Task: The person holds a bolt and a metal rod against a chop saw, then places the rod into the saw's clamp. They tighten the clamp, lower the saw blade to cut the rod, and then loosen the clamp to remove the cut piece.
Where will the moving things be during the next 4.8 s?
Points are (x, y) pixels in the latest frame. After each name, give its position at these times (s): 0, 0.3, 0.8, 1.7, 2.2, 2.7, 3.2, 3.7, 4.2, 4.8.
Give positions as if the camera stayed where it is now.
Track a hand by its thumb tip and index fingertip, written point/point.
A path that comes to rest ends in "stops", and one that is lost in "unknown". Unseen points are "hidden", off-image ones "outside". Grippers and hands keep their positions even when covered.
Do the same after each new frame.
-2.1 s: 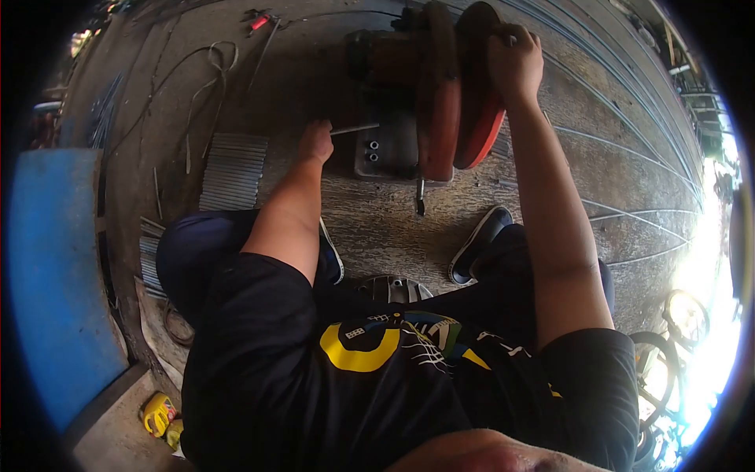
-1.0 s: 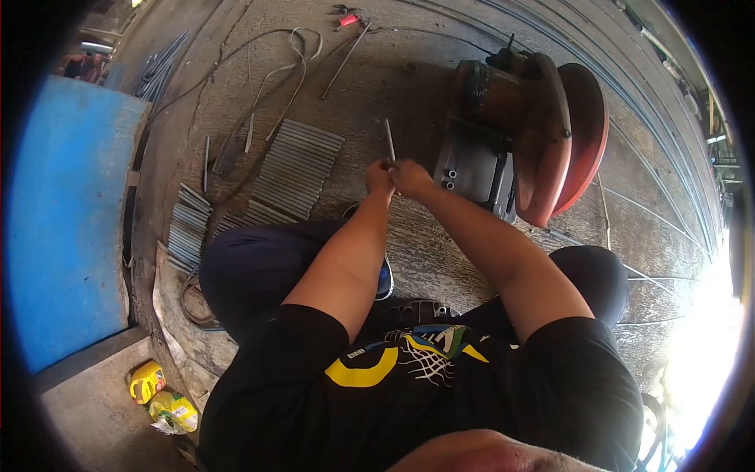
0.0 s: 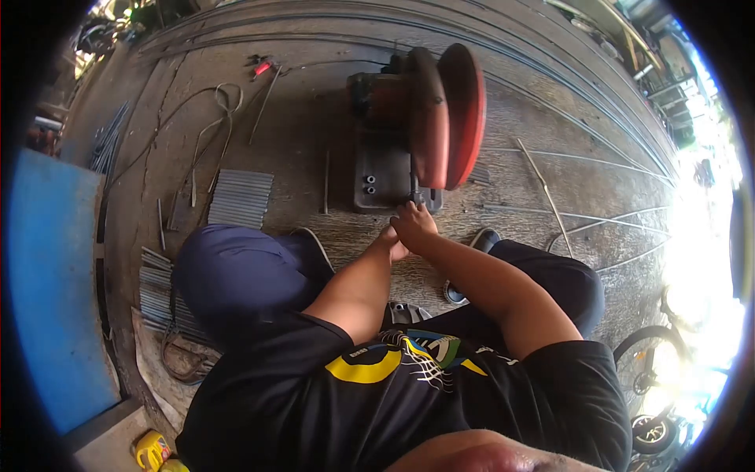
red chop saw with pivoting head: (431, 116) (431, 116) (431, 116) (431, 116) (431, 116) (431, 116) (431, 116) (431, 116) (431, 116) (434, 89)
saw clamp screw with metal handle: (414, 205) (417, 213) (419, 224) (423, 213) (415, 222) (414, 214) (418, 218) (413, 215) (421, 219) (421, 219)
left hand: (407, 218)/(418, 220) (410, 209)/(414, 207) (417, 237)/(418, 226) (426, 210)/(412, 213) (412, 216)/(400, 217) (418, 218)/(400, 218) (420, 209)/(406, 204) (405, 206)/(391, 208) (457, 122)/(449, 135) (460, 75)/(449, 83)
right hand: (402, 233)/(397, 224) (421, 225)/(417, 216) (429, 220)/(429, 214) (410, 216)/(415, 217) (415, 226)/(432, 213) (423, 218)/(429, 218) (413, 219)/(420, 220) (417, 227)/(423, 235) (492, 93)/(488, 94) (467, 56)/(474, 54)

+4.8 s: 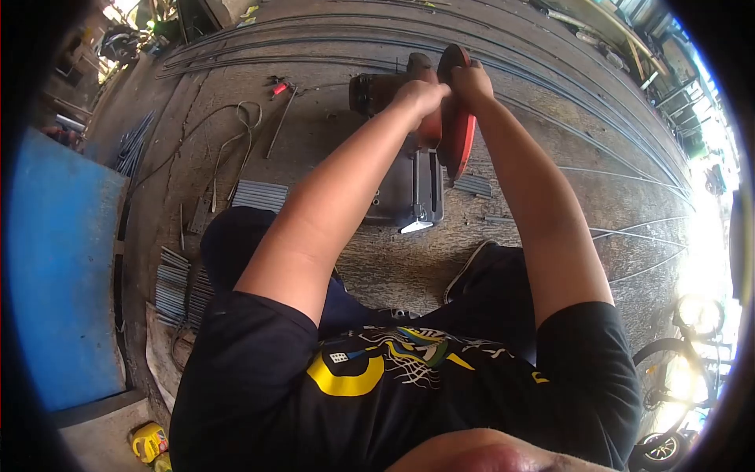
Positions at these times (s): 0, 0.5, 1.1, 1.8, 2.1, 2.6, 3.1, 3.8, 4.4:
red chop saw with pivoting head: (429, 106) (426, 126) (424, 129) (423, 127) (421, 126) (422, 124) (422, 127) (421, 127) (420, 135)
left hand: (445, 91)/(438, 99) (437, 144)/(432, 155) (436, 158)/(430, 158) (435, 160)/(428, 169) (440, 157)/(435, 162) (428, 170)/(426, 171) (428, 172)/(426, 177) (428, 171)/(426, 177) (431, 183)/(424, 180)
right hand: (456, 73)/(464, 72) (456, 109)/(470, 102) (453, 123)/(469, 115) (453, 123)/(468, 117) (433, 121)/(444, 125) (405, 145)/(406, 152) unknown

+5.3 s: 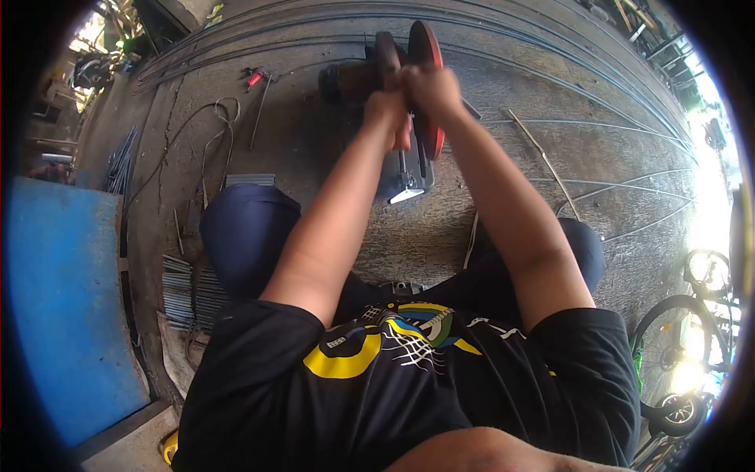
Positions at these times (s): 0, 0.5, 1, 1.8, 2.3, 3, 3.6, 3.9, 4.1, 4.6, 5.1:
red chop saw with pivoting head: (396, 85) (401, 40) (401, 38) (407, 20) (408, 27) stops
short steel rod piece: (471, 109) (471, 109) (471, 109) (460, 98) (485, 114) (459, 85) (512, 124) (496, 127) (466, 107) (432, 119) (421, 112)
left hand: (408, 90)/(409, 109) outside outside outside outside outside outside outside outside outside outside
right hand: (405, 69)/(412, 75) (427, 4)/(428, 2) outside (470, 104)/(469, 105) (489, 118)/(486, 116) (470, 86)/(470, 89) (514, 109)/(507, 117) (499, 106)/(495, 111) (477, 95)/(473, 98) (450, 102)/(444, 106) (440, 102)/(440, 104)

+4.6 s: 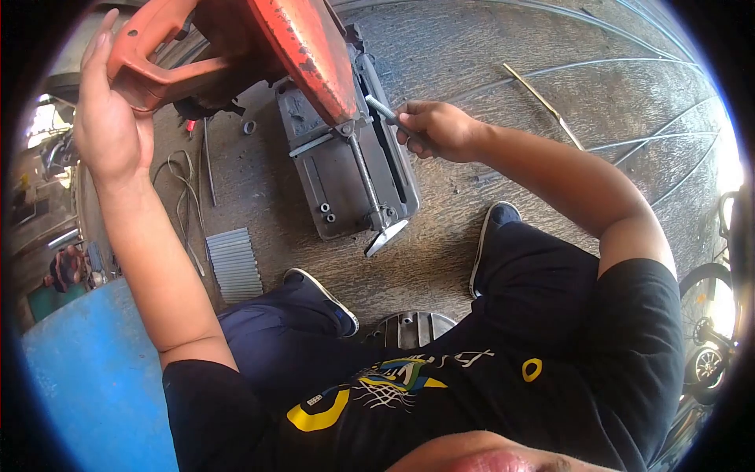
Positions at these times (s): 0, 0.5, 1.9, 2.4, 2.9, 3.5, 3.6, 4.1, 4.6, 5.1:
red chop saw with pivoting head: (260, 54) (259, 55) (260, 47) (262, 50) (256, 41) (305, 18) (292, 25) (327, 6) (295, 23) (259, 46)
short steel rod piece: (395, 120) (380, 110) (611, 93) (611, 93) (611, 93) (611, 93) (612, 86) (607, 90) (574, 54) (467, 78)
left hand: (96, 44)/(122, 18) (98, 42)/(120, 16) (101, 47)/(127, 17) (105, 46)/(132, 15) (111, 36)/(130, 12) outside (143, 12)/(134, 18) outside (130, 8)/(133, 12) unknown
right hand: (402, 116)/(395, 125) (387, 121)/(389, 120) (541, 156)/(541, 151) (524, 142)/(526, 136) (542, 122)/(539, 123) (602, 83)/(601, 84) (612, 89)/(612, 90) (609, 93)/(609, 99) (580, 54)/(573, 52) (486, 89)/(474, 84)

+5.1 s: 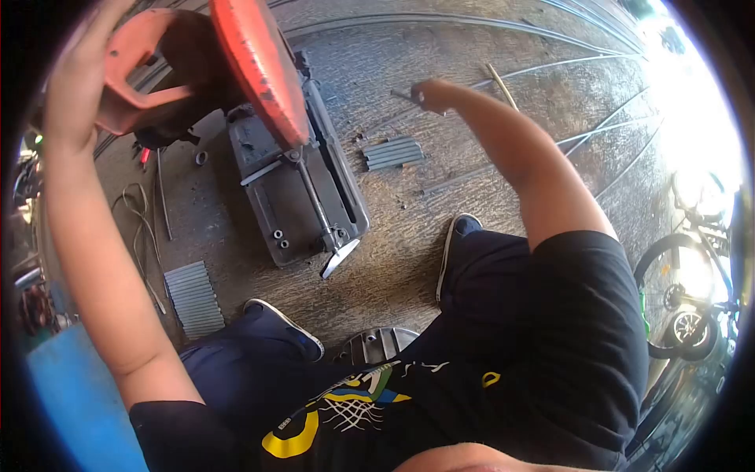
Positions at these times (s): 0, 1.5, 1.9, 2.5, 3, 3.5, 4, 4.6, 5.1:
red chop saw with pivoting head: (218, 73) (221, 90) (221, 87) hidden hidden hidden hidden hidden (213, 88)
short steel rod piece: (408, 97) (393, 174) (391, 173) (393, 178) (395, 178) (395, 178) (395, 178) (384, 178) (380, 170)
right hand: (426, 106)/(415, 102) (415, 161)/(410, 159) (413, 165)/(408, 163) (411, 169)/(407, 166) (389, 141)/(387, 139) (372, 135)/(365, 136) (376, 137)/(372, 137) (395, 178)/(395, 175) (392, 171)/(390, 170)

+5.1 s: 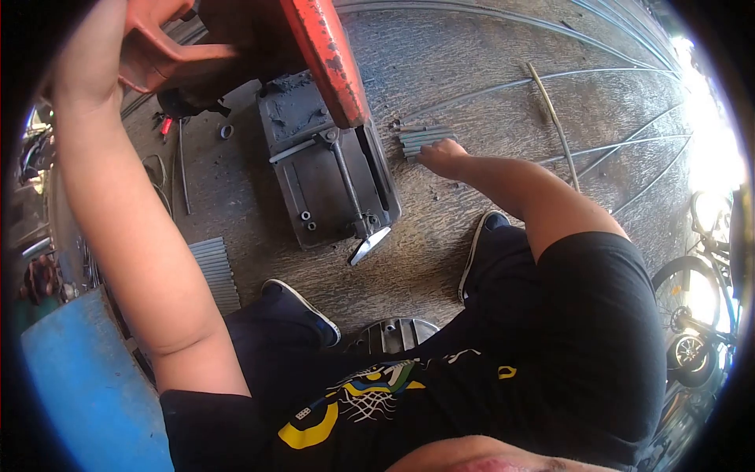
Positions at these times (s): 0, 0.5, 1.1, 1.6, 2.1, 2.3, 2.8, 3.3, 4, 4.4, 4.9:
red chop saw with pivoting head: (269, 50) (246, 58) (265, 62) stops
right hand: (429, 160)/(427, 159) (407, 232)/(410, 216) (365, 244)/(391, 230) (364, 245)/(386, 225) (364, 246)/(387, 247) (365, 246)/(387, 244) (366, 241)/(378, 241) (362, 244)/(380, 232) (414, 268)/(425, 249) (412, 321)/(417, 296) (403, 314)/(406, 285)

